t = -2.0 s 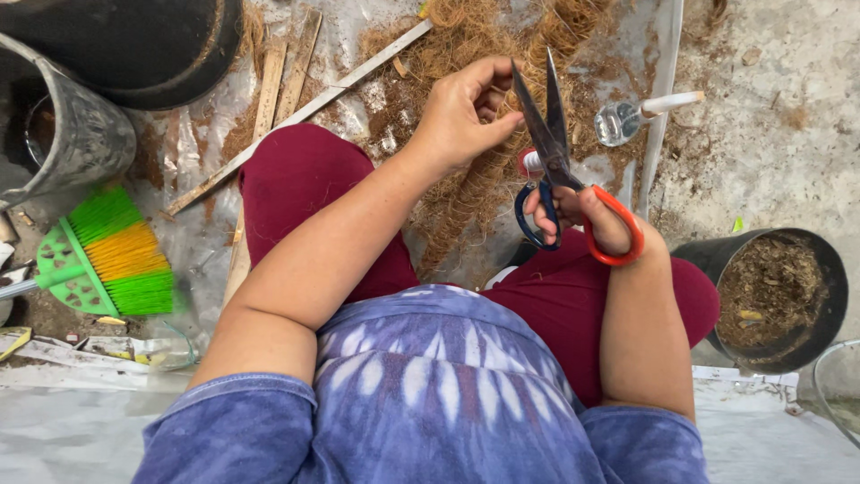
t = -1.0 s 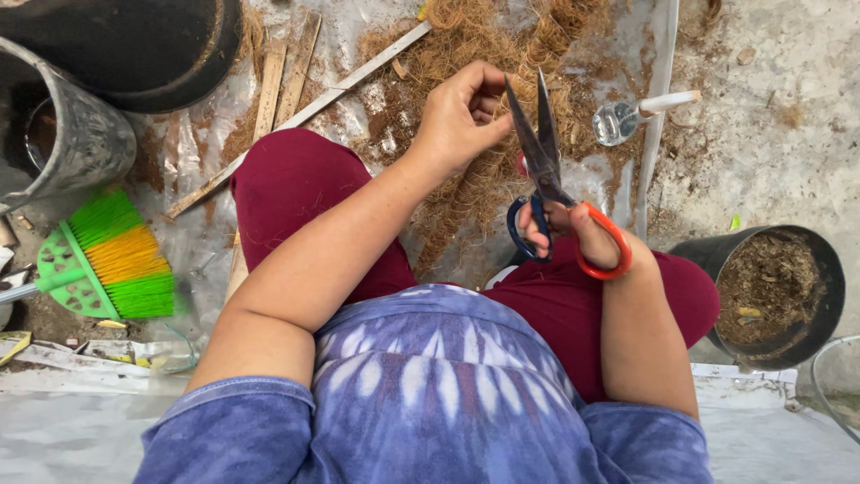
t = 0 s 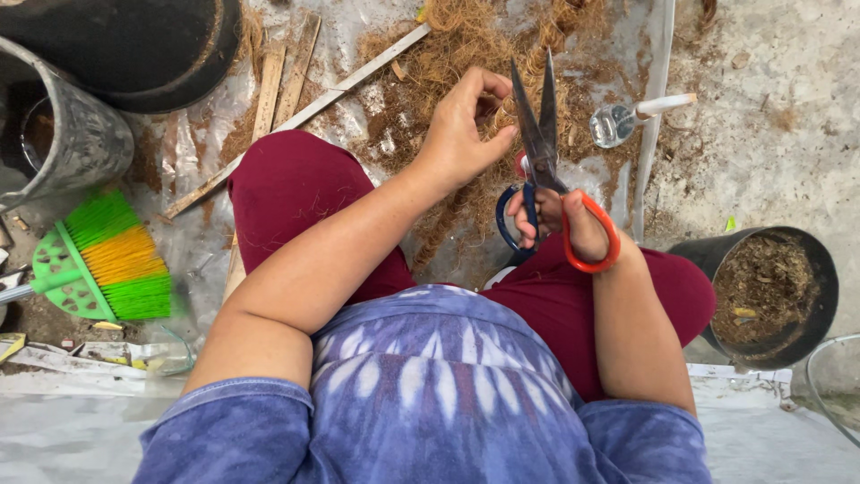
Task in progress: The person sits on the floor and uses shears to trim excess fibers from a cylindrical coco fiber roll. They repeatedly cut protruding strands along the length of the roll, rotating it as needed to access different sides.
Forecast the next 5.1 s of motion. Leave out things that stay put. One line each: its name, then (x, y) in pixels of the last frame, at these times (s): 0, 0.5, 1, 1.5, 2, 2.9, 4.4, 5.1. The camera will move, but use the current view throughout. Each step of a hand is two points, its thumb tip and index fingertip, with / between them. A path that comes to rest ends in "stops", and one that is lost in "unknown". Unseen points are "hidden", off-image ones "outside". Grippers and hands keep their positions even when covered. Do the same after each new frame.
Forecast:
shears with red and blue handles: (544, 167) (560, 151) (554, 159) (578, 157) (570, 153) (565, 150) (538, 154) (536, 136)
twine-wrapped coco fiber roll: (497, 129) (505, 126) (509, 122) (520, 114) (523, 117) (526, 122) (499, 117) (489, 114)
left hand: (514, 128)/(502, 97) (524, 131)/(508, 95) (527, 132)/(510, 95) (536, 133)/(523, 69) (538, 142)/(530, 76) (537, 152)/(530, 88) (514, 138)/(502, 77) (510, 134)/(489, 70)
right hand: (585, 195)/(514, 213) (598, 183)/(540, 204) (592, 187)/(515, 197) (619, 192)/(543, 210) (617, 178)/(523, 197) (612, 176)/(526, 197) (584, 187)/(508, 205) (582, 169)/(507, 184)

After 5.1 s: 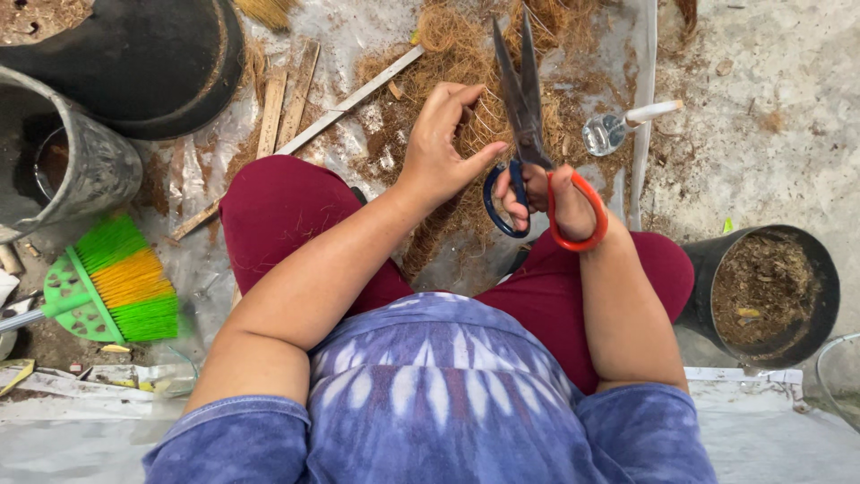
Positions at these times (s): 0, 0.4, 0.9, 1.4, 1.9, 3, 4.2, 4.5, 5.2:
shears with red and blue handles: (529, 145) (525, 132) (533, 122) (503, 156) (531, 129) (563, 133) (562, 136) (552, 155) (561, 160)
twine-wrapped coco fiber roll: (484, 126) (482, 108) (496, 104) (483, 101) (498, 103) (485, 77) (527, 105) (513, 104) (507, 102)
left hand: (505, 145)/(481, 85) (495, 131)/(475, 69) (493, 138)/(483, 82) (483, 131)/(476, 78) (493, 140)/(482, 88) (474, 111)/(477, 69) (478, 131)/(502, 125) (472, 125)/(498, 116) (469, 119)/(496, 112)
right hand: (575, 174)/(504, 193) (556, 167)/(502, 180) (577, 150)/(502, 173) (535, 185)/(476, 196) (573, 156)/(503, 178) (559, 181)/(532, 156) (611, 171)/(535, 189) (598, 196)/(528, 201) (609, 202)/(532, 204)

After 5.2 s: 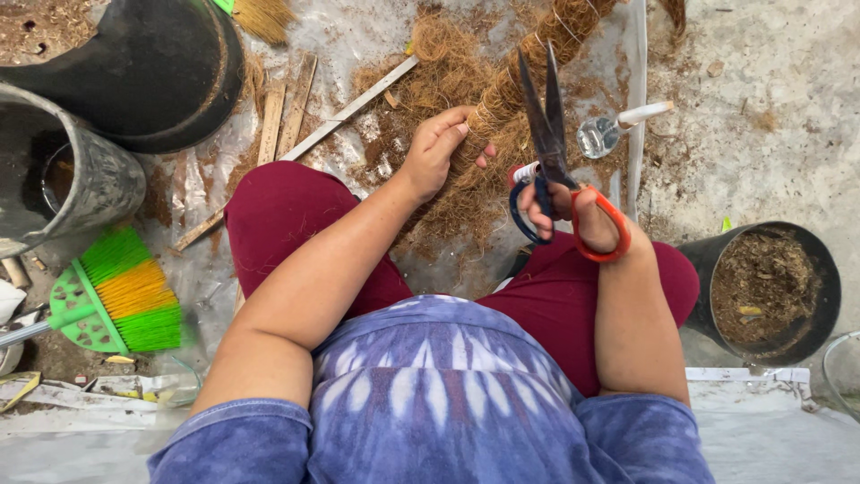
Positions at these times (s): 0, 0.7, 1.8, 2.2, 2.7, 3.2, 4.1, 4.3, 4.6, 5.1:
shears with red and blue handles: (554, 161) (565, 147) (560, 149) (580, 136) (568, 149) (555, 156) (572, 150) (561, 154) (578, 138) (571, 138)
twine-wrapped coco fiber roll: (500, 108) (511, 107) (514, 113) (527, 113) (523, 113) (516, 110) (527, 103) stops
left hand: (463, 125)/(489, 117) (463, 136)/(489, 131) (463, 144)/(486, 134) (468, 149)/(491, 143) (467, 149)/(491, 140) (474, 145)/(493, 127) (496, 160)/(499, 114) (498, 162)/(498, 116) (500, 173)/(493, 120) (498, 174)/(489, 124)
right hand: (602, 201)/(528, 206) (607, 181)/(543, 202) (603, 184)/(524, 192) (622, 169)/(542, 186) (611, 183)/(525, 190) (598, 192)/(522, 199) (603, 186)/(533, 199) (598, 185)/(516, 193) (619, 170)/(530, 181) (608, 169)/(535, 186)

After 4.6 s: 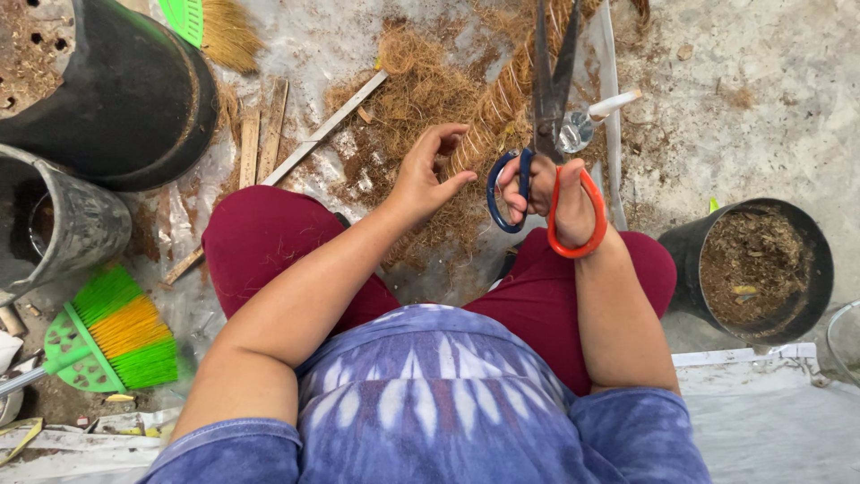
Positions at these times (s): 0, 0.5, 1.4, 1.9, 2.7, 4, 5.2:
shears with red and blue handles: (546, 137) (539, 137) (557, 119) (551, 126) (590, 105) (583, 120) (574, 131)
twine-wrapped coco fiber roll: (497, 108) (495, 108) (502, 113) (496, 108) (512, 117) (504, 128) (503, 126)
left hand: (478, 177)/(465, 126) (477, 178)/(462, 130) (472, 186)/(455, 145) (469, 184)/(451, 145) (466, 199)/(454, 161) (467, 211)/(463, 167) (468, 205)/(463, 161)
right hand: (587, 165)/(506, 183) (577, 165)/(512, 187) (596, 151)/(512, 161) (580, 160)/(518, 170) (639, 124)/(546, 152) (631, 153)/(542, 169) (609, 161)/(544, 181)

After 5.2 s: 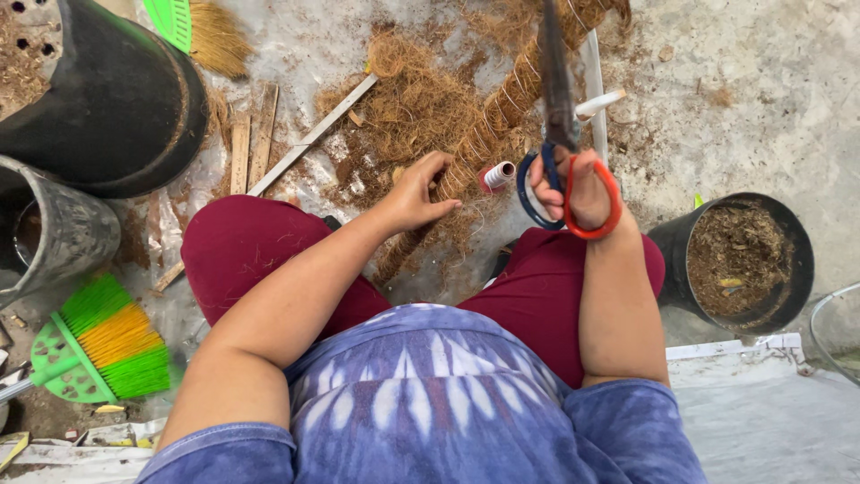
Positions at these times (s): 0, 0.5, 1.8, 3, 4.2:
shears with red and blue handles: (562, 129) (545, 138) (515, 160) (507, 151) (473, 170)
twine-wrapped coco fiber roll: (492, 126) (472, 128) (467, 123) (456, 124) (435, 146)
left hand: (460, 205)/(453, 162) (457, 200)/(450, 151) (446, 175)/(456, 126) (441, 156)/(458, 121) (421, 129)/(442, 111)
right hand: (596, 158)/(534, 179) (591, 163)/(509, 183) (562, 189)/(494, 203) (545, 172)/(493, 198) (519, 188)/(477, 223)

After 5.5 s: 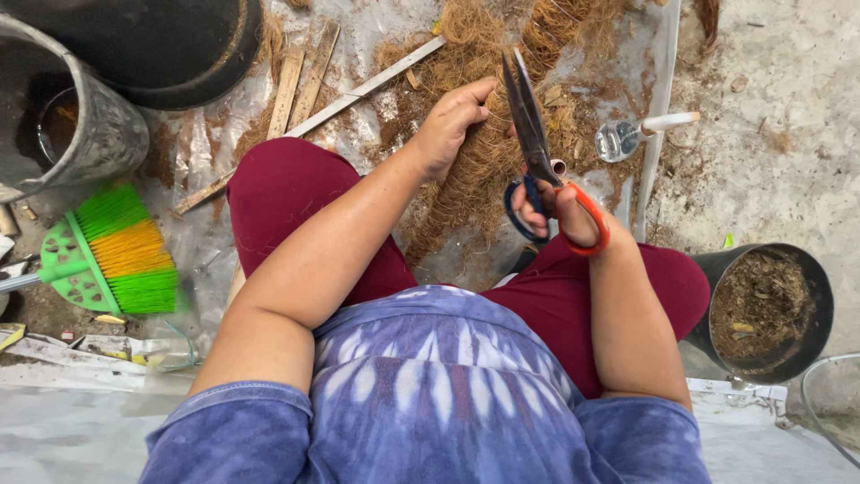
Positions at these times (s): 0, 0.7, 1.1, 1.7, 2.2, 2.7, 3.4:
twine-wrapped coco fiber roll: (492, 132) (480, 135) (487, 138) (489, 138) (496, 136) (502, 122) (512, 118)
left hand: (487, 114)/(518, 93) (476, 92)/(500, 67) (487, 104)/(513, 79) (488, 110)/(516, 79) (495, 122)/(521, 101) (487, 112)/(507, 90) (499, 124)/(514, 106)
right hand: (576, 199)/(518, 206) (573, 204)/(512, 207) (565, 193)/(511, 200) (566, 188)/(501, 195) (577, 178)/(523, 195) (546, 183)/(514, 174) (534, 176)/(513, 174)

